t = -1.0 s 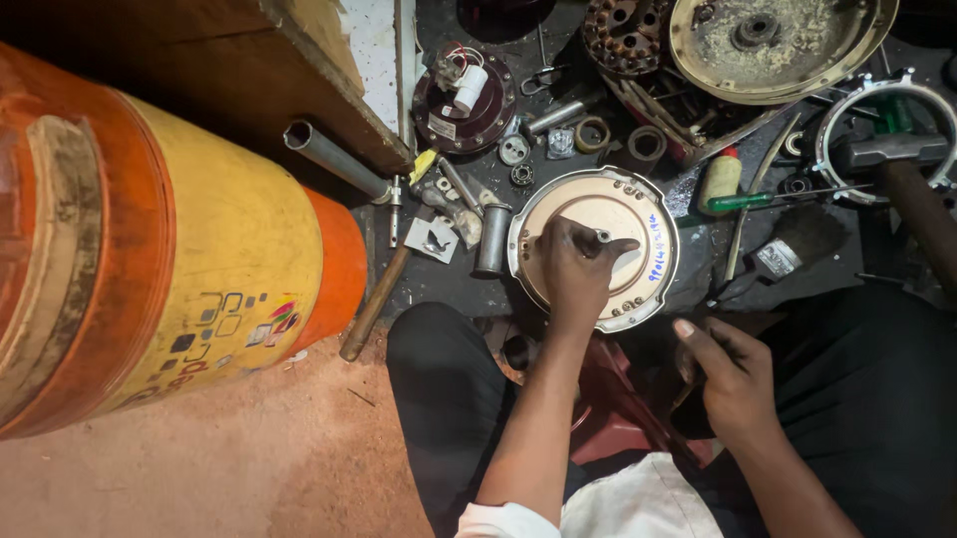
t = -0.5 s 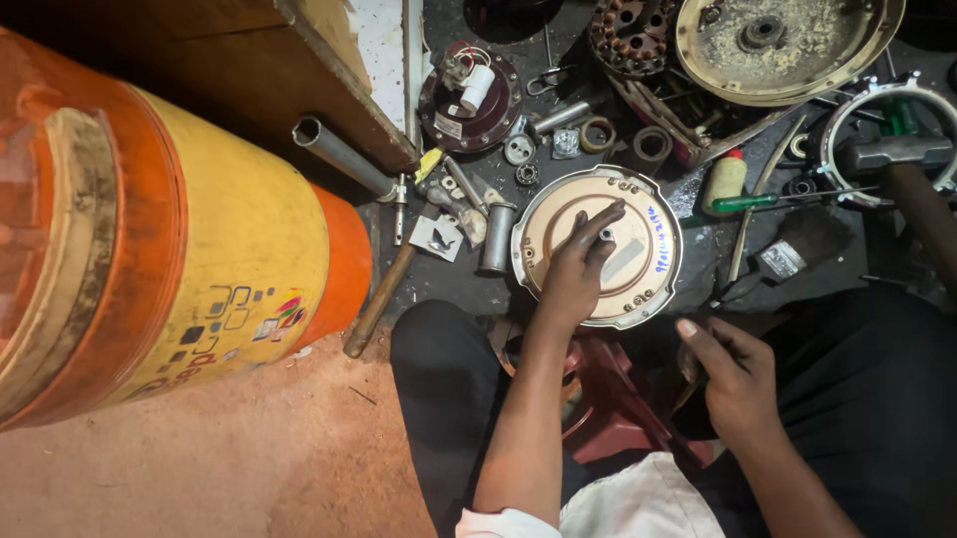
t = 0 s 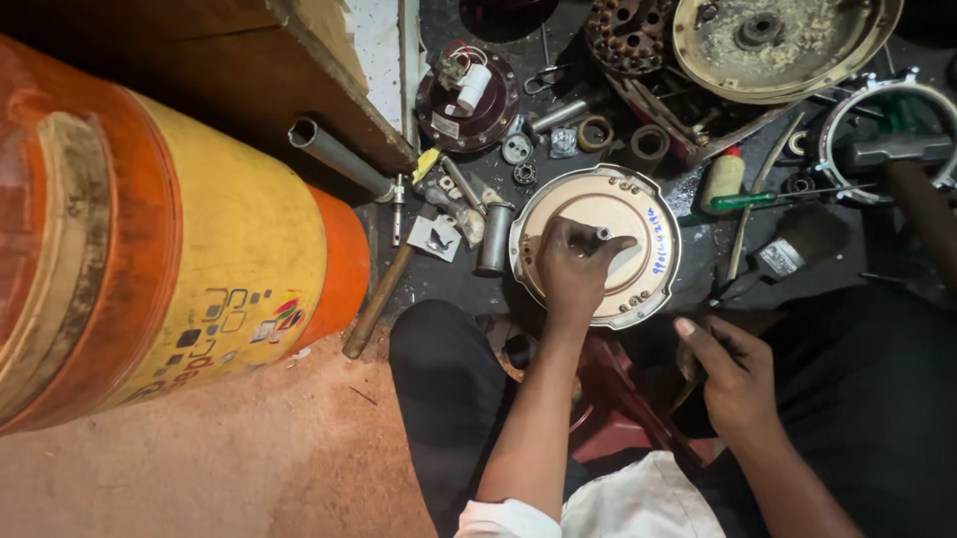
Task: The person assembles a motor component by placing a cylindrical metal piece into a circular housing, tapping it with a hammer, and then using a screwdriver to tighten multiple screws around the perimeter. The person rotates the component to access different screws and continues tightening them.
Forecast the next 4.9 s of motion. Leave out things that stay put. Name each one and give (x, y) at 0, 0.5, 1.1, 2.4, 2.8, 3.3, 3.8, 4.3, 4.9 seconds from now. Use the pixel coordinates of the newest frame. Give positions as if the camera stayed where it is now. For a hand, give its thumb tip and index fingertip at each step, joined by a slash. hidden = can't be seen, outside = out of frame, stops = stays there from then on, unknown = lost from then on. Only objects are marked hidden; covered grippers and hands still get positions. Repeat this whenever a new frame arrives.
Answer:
green-handled screwdriver with yellow shaft: hidden hidden hidden hidden (875, 275) (888, 247) (867, 249) (785, 236) (785, 236)
large hammer with wooden handle: (918, 194) (918, 194) (918, 194) (918, 194) (918, 194) (918, 194) (925, 202) (908, 208) (818, 219)
metal ring with bolts: (890, 140) (890, 140) (890, 140) (890, 140) (890, 140) (890, 140) (890, 140) (890, 140) (840, 156)
left hand: (628, 240)/(594, 230) (607, 242)/(616, 219) (615, 240)/(603, 207) (618, 239)/(591, 227) (617, 250)/(590, 215) (612, 250)/(590, 224) stops
right hand: (686, 325)/(686, 358) (681, 326)/(685, 359) (678, 327)/(680, 361) outside outside (936, 299)/outside (955, 312)/outside (896, 265)/outside (778, 263)/(819, 245)

